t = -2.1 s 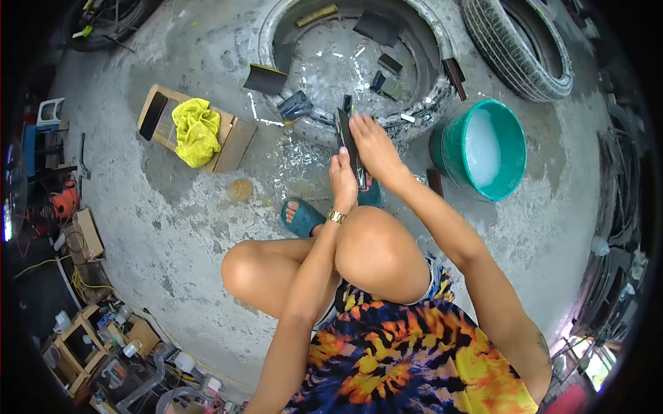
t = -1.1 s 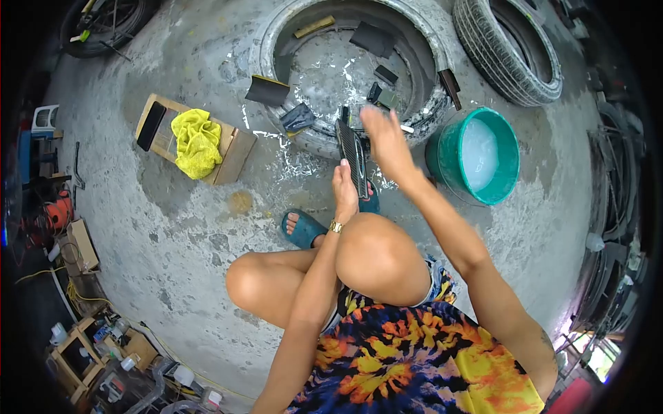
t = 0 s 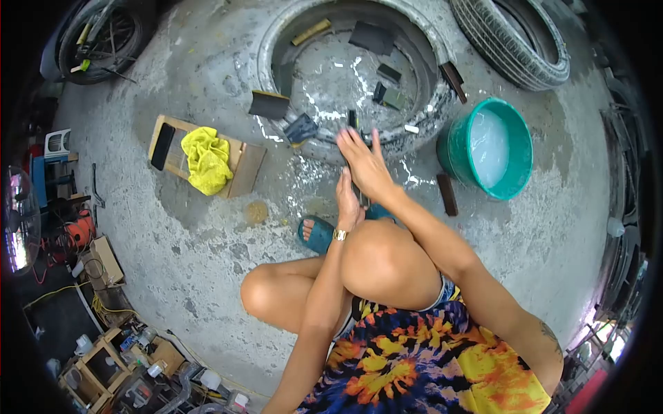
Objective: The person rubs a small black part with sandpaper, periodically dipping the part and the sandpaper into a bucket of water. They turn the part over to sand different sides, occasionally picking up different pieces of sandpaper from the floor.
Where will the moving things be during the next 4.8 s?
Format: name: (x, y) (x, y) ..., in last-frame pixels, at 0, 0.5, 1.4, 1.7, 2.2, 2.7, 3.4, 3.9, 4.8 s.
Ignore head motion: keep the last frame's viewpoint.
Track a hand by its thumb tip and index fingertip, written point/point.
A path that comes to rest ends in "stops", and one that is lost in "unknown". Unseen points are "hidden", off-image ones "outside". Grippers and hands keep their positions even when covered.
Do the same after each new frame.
black carbon-fiber part: (354, 180) (355, 178) (363, 170) (362, 169) (353, 168) (350, 163) stops
folded yellow-backed sandpaper: hidden hidden (411, 177) (413, 175) (405, 173) (388, 146) (379, 155) (375, 149) (389, 129)
left hand: (343, 168)/(358, 167) (351, 171)/(363, 173) (357, 175)/(356, 169) (353, 174)/(347, 166) (345, 190)/(334, 169) (339, 184)/(333, 164) (330, 178)/(331, 163) (331, 179)/(331, 165) (334, 183)/(332, 167)
right hand: (353, 163)/(340, 140) (358, 161)/(349, 137) (420, 174)/(419, 166) (415, 161)/(417, 161) (395, 173)/(395, 166) (381, 154)/(377, 145) (382, 159)/(368, 148) (381, 150)/(368, 142) (382, 133)/(377, 120)

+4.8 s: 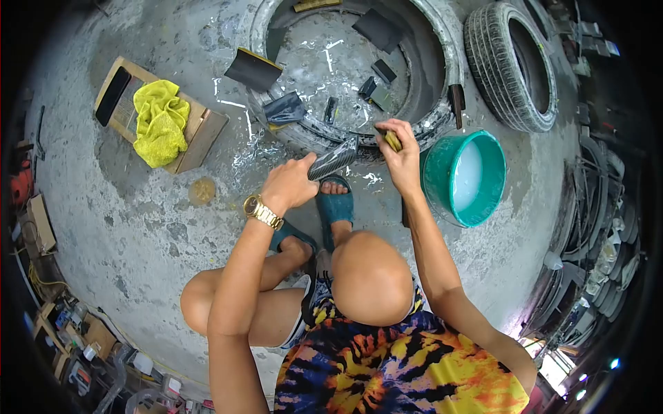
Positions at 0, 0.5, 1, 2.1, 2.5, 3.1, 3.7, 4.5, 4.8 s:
black carbon-fiber part: (331, 161) (327, 164) (337, 176) (344, 176) (386, 241) (413, 286) (421, 282) (401, 252) (399, 250)
folded yellow-backed sandpaper: (391, 139) (358, 165) (358, 156) (454, 123) (462, 220) (488, 276) (487, 268) (460, 227) (452, 220)
left hand: (312, 182)/(311, 163) (309, 181)/(310, 164) (332, 194)/(319, 176) (339, 190)/(331, 197) (376, 262)/(365, 250) (408, 301)/(397, 287) (422, 300)/(405, 287) (396, 262)/(385, 261) (392, 259)/(379, 255)
right hand: (381, 140)/(380, 125) (362, 170)/(352, 147) (365, 169)/(364, 150) (452, 129)/(454, 118) (451, 250)/(451, 199) (485, 283)/(480, 269) (479, 286)/(477, 264) (456, 232)/(449, 222) (449, 223)/(441, 214)

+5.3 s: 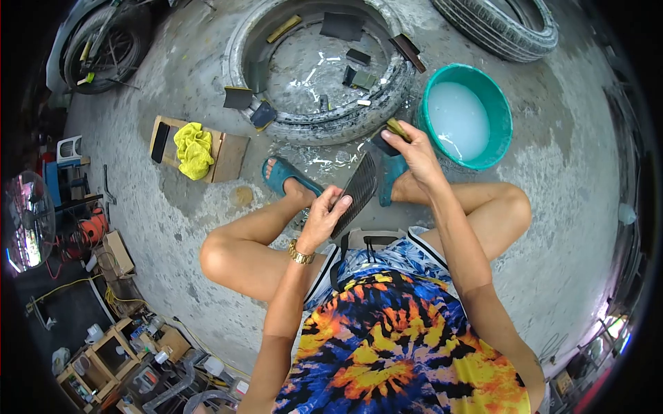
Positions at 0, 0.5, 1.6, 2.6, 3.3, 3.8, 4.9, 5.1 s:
black carbon-fiber part: (357, 190) (347, 171) (337, 153) stops
folded yellow-backed sandpaper: (392, 137) (392, 164) (350, 157) (355, 161) (370, 199) (364, 171) (362, 178) (382, 194)
left hand: (349, 197)/(345, 201) (346, 173)/(343, 179) (327, 153)/(340, 159) (324, 152)/(335, 158) (326, 152)/(337, 157) (325, 153)/(337, 153) (329, 153)/(342, 156) (328, 149)/(342, 153)
right hand: (382, 135)/(380, 129) (386, 153)/(385, 148) (343, 153)/(346, 151) (344, 165)/(349, 160) (360, 200)/(362, 193) (347, 174)/(352, 171) (350, 176)/(355, 172) (367, 195)/(371, 189)

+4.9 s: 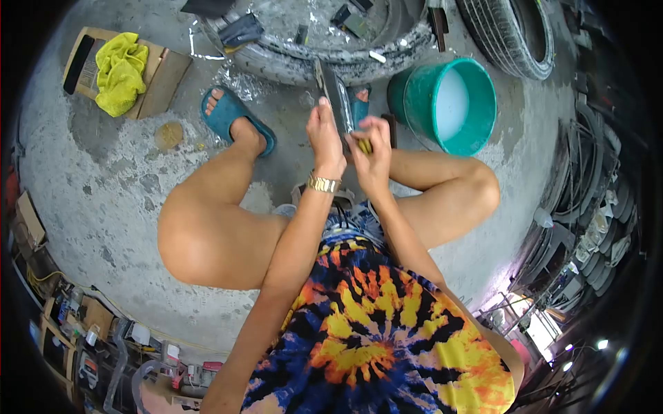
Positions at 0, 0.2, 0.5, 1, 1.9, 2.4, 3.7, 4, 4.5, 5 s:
black carbon-fiber part: (335, 103) (334, 106) (333, 104) (335, 106) (335, 105) (338, 103) (332, 107) (329, 108) (350, 111) (335, 146)
folded yellow-backed sandpaper: (364, 146) (380, 168) (367, 149) (374, 155) (369, 127) (383, 149) (355, 144) (353, 124) (381, 114) (394, 102)
left hand: (321, 102)/(336, 111) (322, 98)/(337, 106) (322, 96)/(335, 103) (321, 94)/(335, 102) (320, 98)/(336, 102) (317, 94)/(339, 95) (318, 98)/(332, 97) (315, 99)/(329, 99) (335, 115)/(339, 125) (311, 126)/(340, 159)
right hand: (347, 140)/(357, 137) (360, 165)/(367, 160) (345, 151)/(351, 146) (353, 157)/(358, 152) (348, 124)/(354, 124) (355, 143)/(366, 141) (340, 136)/(351, 133) (342, 115)/(350, 116) (364, 111)/(371, 110) (381, 110)/(385, 94)

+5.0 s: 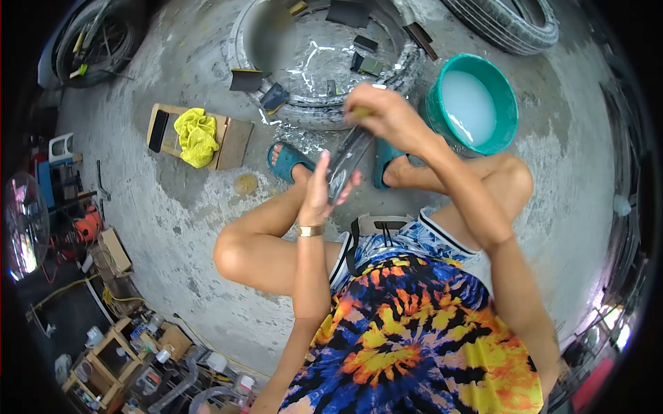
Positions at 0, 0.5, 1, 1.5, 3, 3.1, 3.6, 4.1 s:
black carbon-fiber part: (348, 161) (342, 146) (342, 138) (348, 145) (341, 143) (337, 142) (338, 141) (363, 125)
folded yellow-backed sandpaper: (360, 112) (339, 122) (346, 150) (345, 121) (354, 167) (351, 144) (345, 134) (440, 60)
left hand: (323, 149)/(357, 172) (329, 151)/(347, 149) (329, 152)/(346, 149) (335, 153)/(352, 153) (320, 154)/(342, 154) (316, 153)/(338, 155) (320, 148)/(343, 152) (365, 135)/(367, 141)
right hand: (354, 121)/(350, 109) (341, 125)/(340, 117) (343, 146)/(346, 141) (341, 119)/(344, 118) (342, 165)/(342, 160) (342, 148)/(343, 142) (340, 133)/(343, 128) (428, 64)/(432, 62)

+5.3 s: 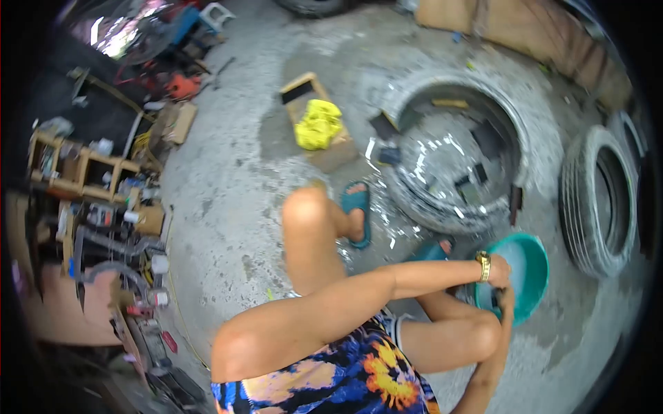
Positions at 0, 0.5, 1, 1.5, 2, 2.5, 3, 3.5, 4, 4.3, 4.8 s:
black carbon-fiber part: hidden (408, 213) (395, 194) (395, 198) (398, 192) (394, 200) (401, 201) (399, 201) (404, 197) (402, 198) (397, 198)
left hand: (507, 284)/(499, 276) (409, 201)/(414, 201) (380, 192)/(393, 203) (382, 194)/(399, 197) (383, 193)/(399, 197) (385, 199)/(399, 206) (392, 192)/(398, 184) (393, 190)/(401, 188) (400, 193)/(402, 191) (396, 189)/(409, 193) (384, 191)/(399, 198)
right hand: (494, 287)/(494, 285) (505, 247)/(506, 241) (410, 197)/(410, 179) (407, 197)/(409, 175) (397, 216)/(398, 195) (397, 213)/(395, 186) (388, 237)/(391, 216) (387, 263)/(386, 234) (397, 242)/(400, 212) (393, 243)/(390, 213) (390, 246)/(385, 216)

